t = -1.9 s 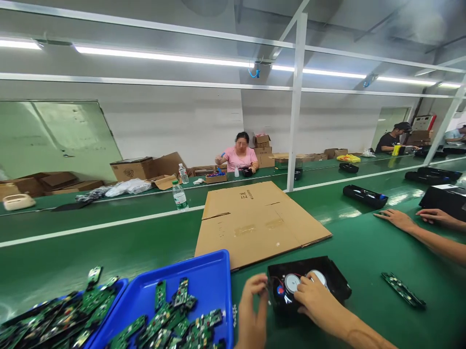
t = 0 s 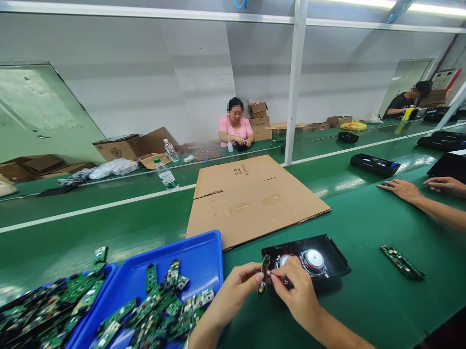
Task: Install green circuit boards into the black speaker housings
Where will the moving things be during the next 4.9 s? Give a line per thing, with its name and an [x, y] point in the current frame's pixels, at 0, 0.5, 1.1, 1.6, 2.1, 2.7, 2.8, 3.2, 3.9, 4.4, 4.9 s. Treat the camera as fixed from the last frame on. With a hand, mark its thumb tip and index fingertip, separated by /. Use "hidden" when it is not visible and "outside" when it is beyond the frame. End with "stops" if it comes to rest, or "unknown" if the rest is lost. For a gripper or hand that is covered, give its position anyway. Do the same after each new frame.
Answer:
black speaker housing: [306, 264] [306, 264] [303, 266] [281, 274] stops
green circuit board: [263, 275] [266, 276] [251, 266] [253, 290] [248, 278] [259, 277] [259, 277] [259, 275] [261, 273] [262, 273] [264, 276]
left hand: [268, 275]/[275, 271] [271, 279]/[276, 283] [255, 284]/[257, 259] [263, 302]/[261, 281] [253, 279]/[252, 269] [258, 281]/[262, 270] [259, 280]/[263, 270] [262, 280]/[267, 266] [261, 278]/[263, 259] [265, 279]/[267, 262] [263, 279]/[273, 271]
right hand: [275, 272]/[275, 281] [276, 275]/[277, 286] [300, 292]/[295, 280] [279, 274]/[272, 277] [283, 281]/[276, 282] [280, 269]/[275, 274] [279, 269]/[273, 274] [275, 280]/[272, 288] [272, 274]/[269, 282] [275, 275]/[275, 289] [273, 278]/[265, 270]

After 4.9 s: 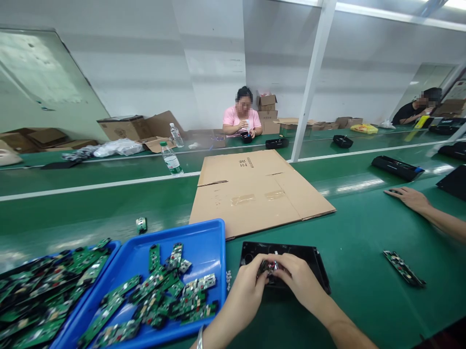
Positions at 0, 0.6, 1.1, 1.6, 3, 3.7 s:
green circuit board: [268, 268] [268, 268] [262, 261] [262, 262] [269, 270] [254, 263]
left hand: [268, 271]/[278, 264] [268, 270]/[279, 261] [264, 267]/[268, 254] [266, 264]/[264, 247] [268, 271]/[276, 262] [265, 272]/[262, 247]
right hand: [275, 270]/[268, 262] [276, 269]/[268, 265] [284, 256]/[276, 245] [278, 265]/[277, 270] [276, 271]/[270, 265] [296, 300]/[278, 249]

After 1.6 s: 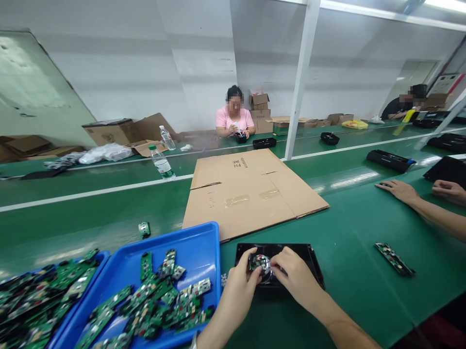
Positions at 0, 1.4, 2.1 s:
green circuit board: [256, 264] [264, 271] [247, 266]
left hand: [260, 265]/[258, 249] [262, 273]/[270, 263] [258, 274]/[256, 248]
right hand: [273, 265]/[272, 271] [272, 272]/[265, 266] [292, 299]/[273, 249]

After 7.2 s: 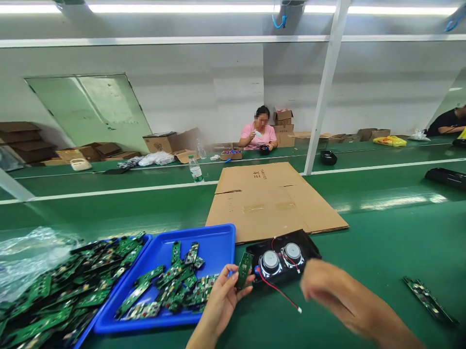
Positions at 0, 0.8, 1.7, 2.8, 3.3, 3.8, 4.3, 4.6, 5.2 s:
black speaker housing: [284, 259] [284, 259] [284, 259] [284, 259] [284, 259] [284, 259] [285, 271] stops
green circuit board: [245, 270] [253, 285] [252, 301] [252, 301] [253, 301] [257, 309] [259, 307] [249, 293] [254, 285]
left hand: [241, 272]/[236, 271] [249, 297]/[249, 281] [250, 291]/[253, 269] [255, 296]/[252, 283] [257, 296]/[253, 286] [256, 294]/[257, 279] [256, 291]/[260, 286] [245, 283]/[242, 269] [256, 283]/[247, 277]
right hand: [307, 272]/[301, 257] [274, 280]/[271, 285] [263, 293]/[256, 297] [262, 294]/[257, 300] [262, 293]/[256, 300] [275, 280]/[271, 268] [282, 286]/[285, 292] [286, 276]/[274, 279] [278, 275]/[271, 277]

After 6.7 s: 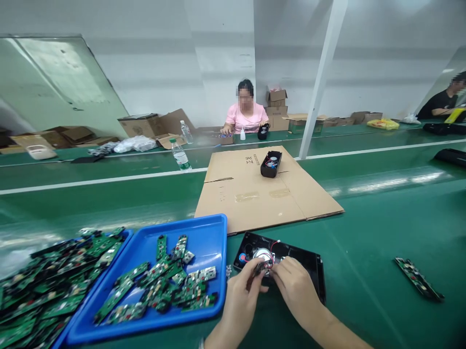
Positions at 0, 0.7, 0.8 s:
right hand: [275, 266]/[271, 276] [269, 264]/[270, 262] [267, 263]/[273, 253]

